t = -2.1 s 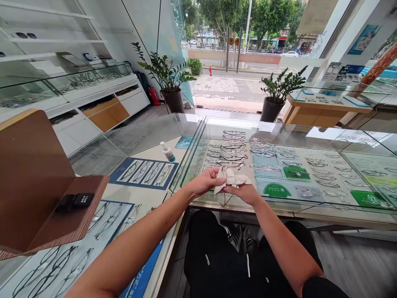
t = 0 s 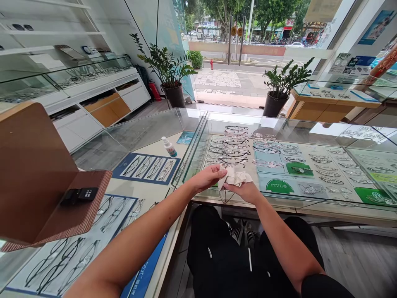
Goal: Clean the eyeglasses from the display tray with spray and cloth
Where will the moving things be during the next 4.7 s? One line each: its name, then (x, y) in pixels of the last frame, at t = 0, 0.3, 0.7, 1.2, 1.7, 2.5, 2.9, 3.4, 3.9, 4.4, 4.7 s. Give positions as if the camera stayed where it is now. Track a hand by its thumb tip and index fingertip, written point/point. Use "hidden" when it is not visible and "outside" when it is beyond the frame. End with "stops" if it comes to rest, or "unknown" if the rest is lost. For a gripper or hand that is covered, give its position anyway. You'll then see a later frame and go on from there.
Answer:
thin metal-rimmed eyeglasses: (226, 186) (226, 187) (226, 188) (229, 186) (230, 186) (227, 187) (227, 187) (227, 189) (226, 190) (231, 191) (240, 193)
left hand: (227, 172)/(231, 176) (228, 172)/(230, 175) (227, 172)/(230, 177) (229, 173)/(231, 176) (228, 172)/(230, 178) (229, 173)/(231, 177) (229, 170)/(229, 177) (228, 170)/(229, 177) (230, 169)/(230, 178) (232, 166)/(234, 180) (230, 163)/(234, 172)
right hand: (223, 185)/(221, 180) (223, 184)/(220, 178) (225, 185)/(223, 184) (228, 182)/(226, 181) (228, 183)/(226, 184) (225, 186)/(224, 181) (225, 185)/(224, 180) (224, 185)/(223, 180) (225, 185)/(225, 181) (229, 188)/(228, 188) (239, 185)/(237, 191)

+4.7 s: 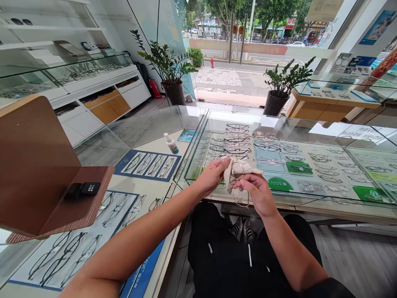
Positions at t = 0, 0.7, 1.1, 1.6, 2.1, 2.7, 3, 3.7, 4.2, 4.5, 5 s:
beige cleaning cloth: (239, 171) (238, 190) (242, 185) (243, 188) (248, 191) (240, 192) (244, 190) (240, 192) (226, 176) (222, 176) (227, 176)
thin metal-rimmed eyeglasses: (241, 188) (248, 179) (247, 179) (246, 177) (248, 178) (245, 179) (247, 179) (245, 181) (256, 177) (255, 186) (252, 190)
left hand: (232, 159)/(235, 168) (246, 179)/(245, 192) (250, 187)/(247, 191) (249, 181)/(249, 186) (253, 186)/(250, 190) (250, 184)/(246, 191) (253, 190)/(252, 187) (246, 177)/(240, 189) (233, 163)/(232, 171) (238, 169)/(236, 161) (243, 177)/(244, 168)
right hand: (241, 181)/(239, 186) (253, 173)/(249, 177) (249, 174)/(244, 178) (250, 175)/(247, 177) (253, 176)/(253, 178) (249, 179)/(251, 182) (251, 178)/(252, 180) (248, 177)/(248, 179) (268, 170)/(266, 171) (260, 180)/(259, 185) (254, 183)/(253, 189)

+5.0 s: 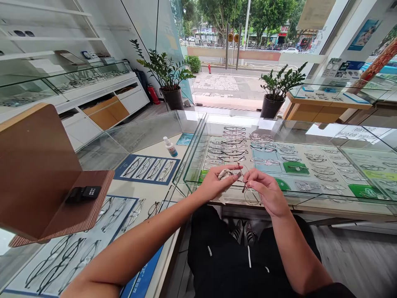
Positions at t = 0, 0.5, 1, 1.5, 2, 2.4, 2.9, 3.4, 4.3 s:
beige cleaning cloth: (225, 176) (221, 190) (219, 185) (221, 182) (223, 176) (215, 178) stops
thin metal-rimmed eyeglasses: (248, 188) (248, 183) (250, 176) (241, 176) (237, 172) (247, 168) (260, 158) (258, 159) (263, 145)
left hand: (239, 176)/(240, 168) (240, 180)/(244, 174) (237, 177)/(240, 177) (238, 177)/(240, 169) (235, 173)/(239, 168) (225, 164)/(229, 163) (226, 165)/(228, 167) stops
right hand: (249, 181)/(249, 187) (249, 178)/(250, 184) (257, 173)/(255, 178) (246, 176)/(245, 181) (241, 173)/(240, 176) (253, 163)/(252, 165) (268, 148)/(269, 148) (267, 150)/(269, 151) (275, 137)/(275, 136)

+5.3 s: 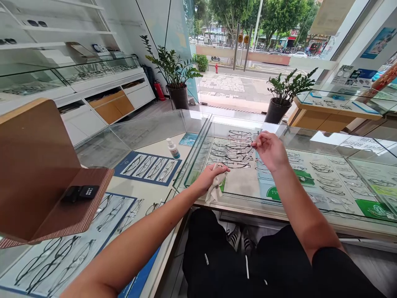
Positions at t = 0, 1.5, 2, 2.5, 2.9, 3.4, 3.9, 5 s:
beige cleaning cloth: (215, 184) (208, 179) (206, 181) (210, 178) (210, 177) (214, 177) stops
black-framed eyeglasses: hidden (221, 164) (219, 164) (220, 161) (224, 160) (224, 156) stops
small spray bottle: (174, 149) (174, 149) (174, 149) (174, 149) (174, 149) (174, 149) (170, 148) (200, 161)
left hand: (228, 167)/(229, 172) (222, 163)/(221, 163) (221, 161)/(220, 162) (220, 159)/(219, 160) (218, 159)/(218, 161) (201, 153)/(193, 142) (183, 148)/(164, 140) (201, 147)/(202, 165)
right hand: (262, 134)/(263, 138) (225, 155)/(230, 157) (221, 163)/(222, 164) (223, 161)/(223, 163) (225, 157)/(224, 160) (225, 156)/(225, 156) (229, 153)/(229, 152) (226, 154)/(229, 153)

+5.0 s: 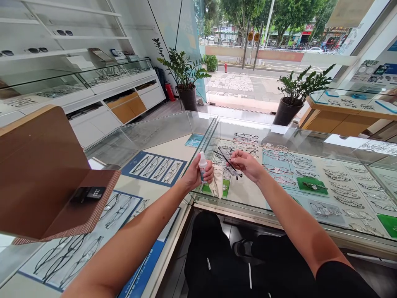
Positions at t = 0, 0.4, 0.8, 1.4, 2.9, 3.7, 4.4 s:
black-framed eyeglasses: (229, 163) (221, 165) (222, 166) (221, 166) (222, 170) (220, 171) (221, 165)
left hand: (204, 153)/(205, 171) (219, 163)/(214, 167) (220, 164)/(214, 167) (220, 165)/(214, 168) (222, 166)/(214, 168) (221, 166)/(214, 168) (221, 169)/(219, 170)
right hand: (230, 160)/(233, 159) (226, 166)/(223, 164) (226, 166)/(223, 164) (225, 168)/(221, 164) (223, 170)/(222, 167) (224, 170)/(219, 169) (215, 173)/(215, 168)

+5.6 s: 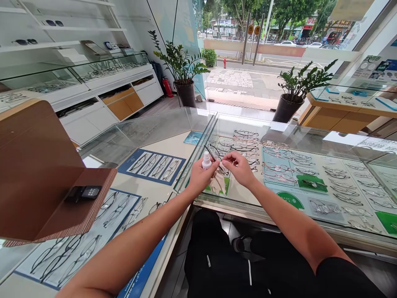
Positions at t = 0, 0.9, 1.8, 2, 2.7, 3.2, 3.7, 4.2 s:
black-framed eyeglasses: (218, 161) (224, 161) (230, 171) (229, 172) (229, 173) (229, 174) (230, 174) (231, 177)
small spray bottle: (207, 163) (208, 166) (214, 175) (214, 176) (215, 176) (215, 178) (216, 179) (218, 180)
left hand: (221, 162)/(214, 166) (222, 164)/(219, 164) (222, 170)/(226, 169) (223, 170)/(225, 170) (222, 172)/(225, 170) (221, 175)/(223, 172) stops
right hand: (223, 162)/(224, 162) (229, 155)/(226, 167) (224, 166)/(225, 173) (224, 167)/(224, 174) (223, 166)/(221, 174) (222, 168)/(221, 174) (222, 168)/(223, 175) (225, 171)/(224, 177)

